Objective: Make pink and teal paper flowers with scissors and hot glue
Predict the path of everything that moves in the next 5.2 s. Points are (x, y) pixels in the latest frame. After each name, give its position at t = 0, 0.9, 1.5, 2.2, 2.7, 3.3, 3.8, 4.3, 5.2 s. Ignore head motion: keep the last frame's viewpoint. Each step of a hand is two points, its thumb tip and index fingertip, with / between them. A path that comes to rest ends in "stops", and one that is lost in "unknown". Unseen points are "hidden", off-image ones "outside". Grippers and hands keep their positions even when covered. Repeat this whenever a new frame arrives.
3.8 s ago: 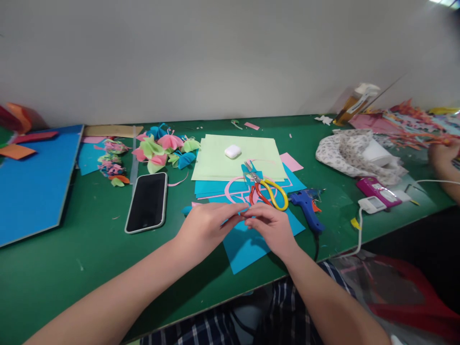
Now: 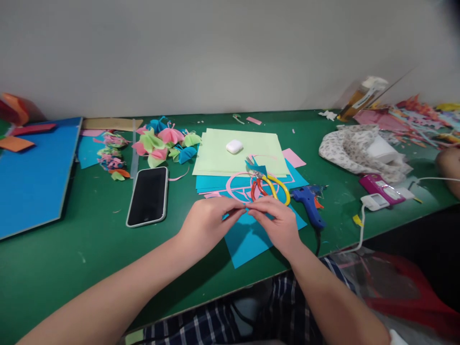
right hand: (250, 210)/(244, 207) (256, 207)/(248, 206) (253, 208)/(254, 206) (249, 212)/(255, 213) (247, 214)/(255, 209) (247, 214)/(249, 214) (245, 215)/(246, 209) (247, 212)/(249, 205) (250, 209)/(252, 209)

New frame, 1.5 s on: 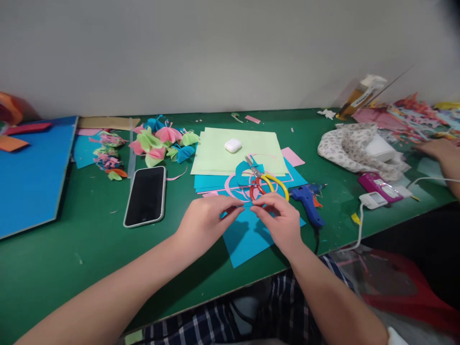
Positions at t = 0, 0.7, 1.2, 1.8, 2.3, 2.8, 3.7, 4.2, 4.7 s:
right hand: (252, 207)/(252, 205) (248, 212)/(254, 212) (246, 214)/(253, 208) (246, 213)/(248, 213) (243, 214)/(245, 208) (245, 212)/(247, 204) (249, 209)/(250, 208) (246, 214)/(245, 198) (249, 209)/(249, 208)

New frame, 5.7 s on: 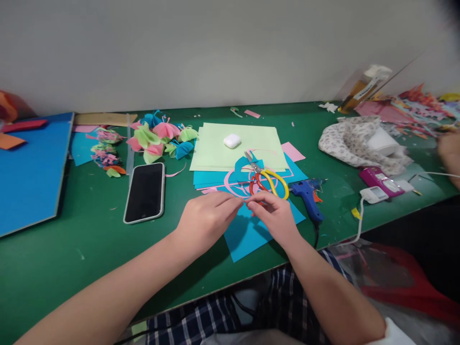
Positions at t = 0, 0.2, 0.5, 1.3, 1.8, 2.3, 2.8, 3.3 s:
blue hot glue gun: (307, 195) (307, 195) (307, 195) (307, 195) (307, 195) (307, 195) (309, 195) (339, 191)
right hand: (248, 203)/(246, 203) (255, 198)/(248, 199) (248, 204)/(246, 202) (249, 199)/(249, 201) (242, 209)/(240, 213) (278, 193)/(274, 195) (306, 199)/(318, 196) (341, 196)/(332, 193)

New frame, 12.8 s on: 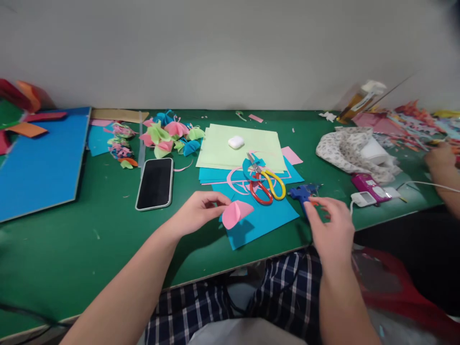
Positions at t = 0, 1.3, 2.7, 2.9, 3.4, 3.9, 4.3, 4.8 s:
pink and teal folded paper flower: (236, 213) (229, 189) (210, 178) (210, 180) (215, 182) (235, 199) stops
left hand: (231, 209)/(232, 210) (223, 189)/(221, 189) (204, 178)/(203, 182) (205, 178)/(204, 182) (213, 184)/(214, 181) (233, 202)/(236, 199) (235, 205)/(241, 203) (234, 206)/(240, 202)
right hand: (302, 205)/(304, 199) (241, 192)/(241, 192) (234, 193)/(232, 194) (231, 201)/(227, 198) (233, 185)/(230, 184) (232, 179)/(231, 177) (232, 179)/(231, 176) (236, 176)/(233, 170)

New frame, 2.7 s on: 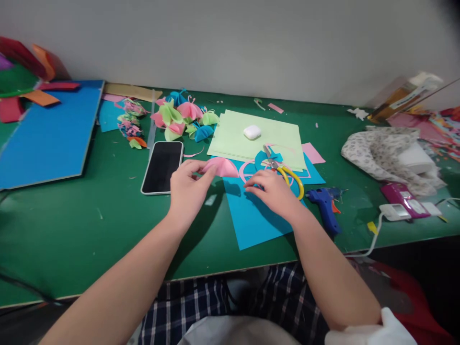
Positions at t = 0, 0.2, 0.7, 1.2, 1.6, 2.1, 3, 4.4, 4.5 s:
pink and teal folded paper flower: (223, 169) (223, 170) (229, 173) (249, 195) (253, 199) (252, 198) (260, 211) (250, 196) (250, 196)
small teal paper strip: hidden hidden (245, 177) (247, 171) (246, 171) (249, 167) (253, 184) (253, 178) (253, 178)
left hand: (217, 167)/(215, 172) (217, 168)/(216, 171) (226, 175)/(228, 173) (246, 198)/(250, 195) (249, 202)/(256, 201) (248, 203)/(256, 199) (252, 211)/(258, 210) (244, 189)/(242, 193) (244, 189)/(242, 193)
right hand: (247, 188)/(244, 189) (242, 196)/(238, 192) (248, 180)/(245, 177) (249, 172)/(248, 169) (248, 172)/(247, 169) (255, 168)/(251, 162) (255, 180)/(256, 182) (252, 177)/(252, 178) (252, 178)/(252, 178)

